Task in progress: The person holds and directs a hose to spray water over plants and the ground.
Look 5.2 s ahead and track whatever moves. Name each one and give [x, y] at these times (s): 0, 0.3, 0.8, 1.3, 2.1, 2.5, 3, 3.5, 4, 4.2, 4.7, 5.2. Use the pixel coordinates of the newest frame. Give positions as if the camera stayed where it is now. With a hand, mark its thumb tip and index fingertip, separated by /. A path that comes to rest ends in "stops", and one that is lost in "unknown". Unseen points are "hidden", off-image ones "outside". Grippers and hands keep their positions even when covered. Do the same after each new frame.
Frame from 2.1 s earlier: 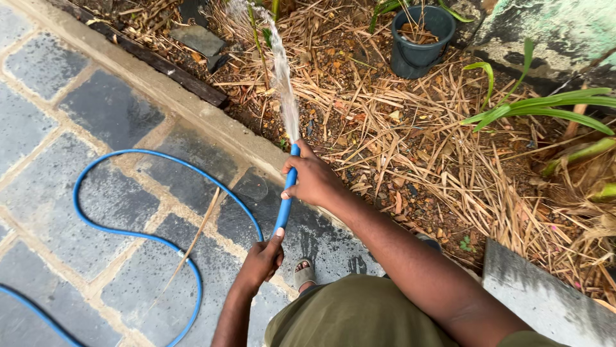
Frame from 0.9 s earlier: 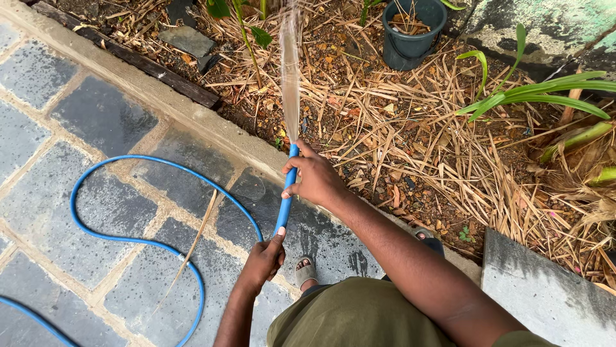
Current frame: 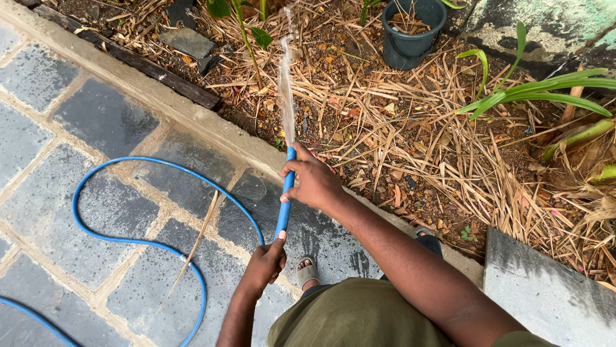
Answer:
blue garden hose: [284, 213] [284, 213] [284, 213] [291, 205] [311, 204] [309, 203] [305, 204] [298, 205] [297, 206] [296, 210] [295, 215] [291, 198]
left hand: [282, 232]/[280, 265] [282, 232]/[280, 266] [282, 232]/[280, 265] [291, 223]/[289, 253] [308, 221]/[302, 254] [307, 221]/[300, 254] [303, 222]/[297, 255] [298, 224]/[294, 255] [297, 224]/[295, 256] [296, 227]/[293, 259] [296, 234]/[294, 266] [291, 219]/[294, 250]
right hand: [285, 202]/[286, 179] [286, 202]/[287, 177] [285, 202]/[286, 177] [292, 190]/[292, 169] [314, 189]/[316, 169] [313, 187]/[316, 166] [308, 189]/[312, 168] [300, 191]/[300, 167] [298, 192]/[299, 167] [295, 197]/[298, 173] [296, 200]/[295, 177] [288, 182]/[285, 159]

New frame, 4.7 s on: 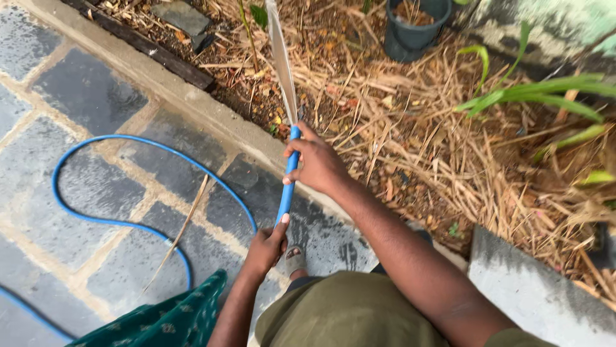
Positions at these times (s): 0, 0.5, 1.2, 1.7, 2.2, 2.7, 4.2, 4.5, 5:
blue garden hose: [286, 199] [283, 181] [288, 169] [292, 167] [295, 168] [297, 170] [287, 161] [291, 160] [299, 163]
left hand: [285, 218]/[281, 250] [281, 202]/[282, 234] [289, 190]/[293, 219] [296, 189]/[299, 217] [298, 190]/[300, 220] [303, 191]/[303, 221] [293, 183]/[293, 217] [296, 184]/[292, 215] [300, 184]/[300, 214]
right hand: [288, 183]/[289, 159] [282, 164]/[280, 140] [288, 149]/[287, 126] [290, 147]/[286, 123] [293, 149]/[290, 126] [293, 153]/[290, 128] [283, 138]/[281, 111] [291, 133]/[290, 105] [299, 140]/[297, 115]

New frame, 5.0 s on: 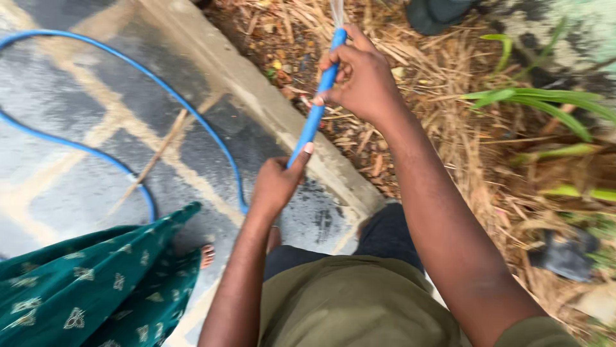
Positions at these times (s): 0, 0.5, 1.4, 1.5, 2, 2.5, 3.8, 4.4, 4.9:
blue garden hose: [311, 125] [304, 136] [297, 144] [294, 149] [299, 154] [373, 158] [391, 146] [373, 156] [374, 159]
left hand: [308, 149]/[295, 183] [298, 159]/[280, 195] [287, 171]/[276, 205] [288, 174]/[276, 209] [290, 183]/[278, 217] [372, 176]/[350, 208] [355, 200]/[315, 220] [337, 206]/[306, 236] [349, 206]/[317, 233]
right hand: [318, 100]/[326, 70] [312, 114]/[323, 84] [310, 124]/[315, 95] [308, 129]/[314, 101] [304, 121]/[316, 87] [393, 84]/[394, 74] [437, 104]/[440, 81] [409, 124]/[414, 99] [403, 122]/[407, 102]

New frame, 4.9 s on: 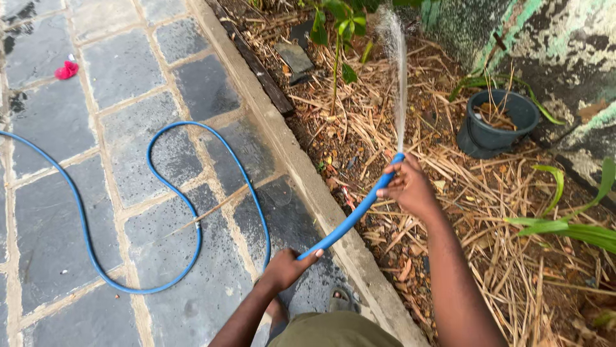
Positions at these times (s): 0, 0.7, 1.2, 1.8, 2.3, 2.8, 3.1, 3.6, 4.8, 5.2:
blue garden hose: [350, 221] [370, 219] [346, 193] [310, 136] [294, 84] [286, 105] [289, 137] [307, 163] [306, 161] [292, 171]
left hand: [320, 256]/[295, 275] [340, 256]/[317, 278] [322, 236]/[300, 254] [293, 182]/[280, 207] [283, 145]/[273, 171] [278, 157]/[273, 185] [279, 183]/[271, 210] [283, 198]/[267, 222] [284, 200]/[270, 220] [269, 211]/[256, 234]
right hand: [378, 194]/[384, 178] [394, 184]/[393, 161] [366, 152]/[371, 129] [320, 83]/[326, 58] [291, 10]/outside [283, 38]/[281, 15] [290, 89]/[290, 74] [325, 126]/[332, 111] [323, 118]/[330, 107] [304, 130]/[313, 116]

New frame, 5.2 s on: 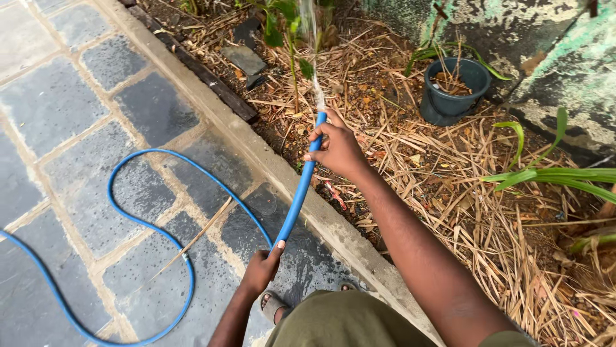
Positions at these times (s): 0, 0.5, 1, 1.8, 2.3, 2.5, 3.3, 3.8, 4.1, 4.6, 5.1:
blue garden hose: [298, 200] [303, 196] [300, 200] [287, 208] [285, 209] [286, 210] [286, 219] [289, 192] [297, 182] [318, 182] [325, 185]
left hand: [281, 243]/[273, 270] [293, 237]/[288, 261] [294, 242]/[289, 269] [270, 250]/[260, 278] [265, 248]/[254, 276] [267, 250]/[255, 280] [268, 257]/[257, 285] [277, 227]/[267, 254] [285, 213]/[280, 239] [309, 207]/[298, 237] [315, 211]/[303, 241]
right hand: [306, 157]/[313, 142] [307, 151]/[310, 134] [299, 156]/[299, 139] [295, 165]/[301, 150] [299, 168]/[307, 156] [297, 171]/[304, 158] [299, 180]/[305, 168] [299, 154]/[305, 143] [308, 152]/[315, 138] [327, 155]/[335, 141] [333, 158]/[342, 142]

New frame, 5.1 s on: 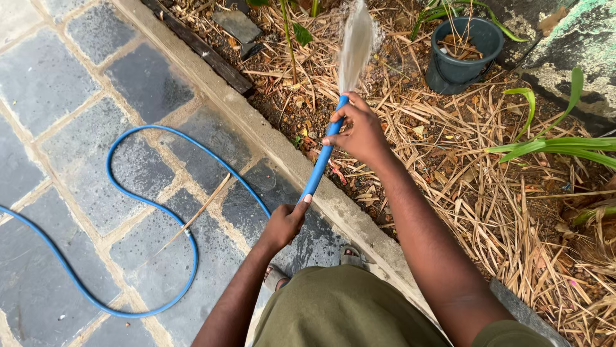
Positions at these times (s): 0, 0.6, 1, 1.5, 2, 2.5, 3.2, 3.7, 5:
blue garden hose: [318, 171] [320, 171] [324, 170] [317, 175] [302, 185] [298, 184] [300, 185] [302, 180] [308, 180]
left hand: [308, 198]/[296, 229] [310, 198]/[300, 229] [314, 199]/[301, 227] [308, 204]/[296, 233] [296, 211]/[288, 240] [293, 211]/[285, 241] [293, 212]/[286, 240] [296, 208]/[287, 237] [299, 209]/[289, 236]
right hand: [326, 142]/[336, 124] [327, 142]/[340, 125] [331, 138]/[345, 123] [325, 147]/[337, 134] [306, 155]/[317, 141] [302, 157]/[310, 141] [303, 159]/[311, 142] [309, 151]/[317, 139] [317, 150]/[327, 138]

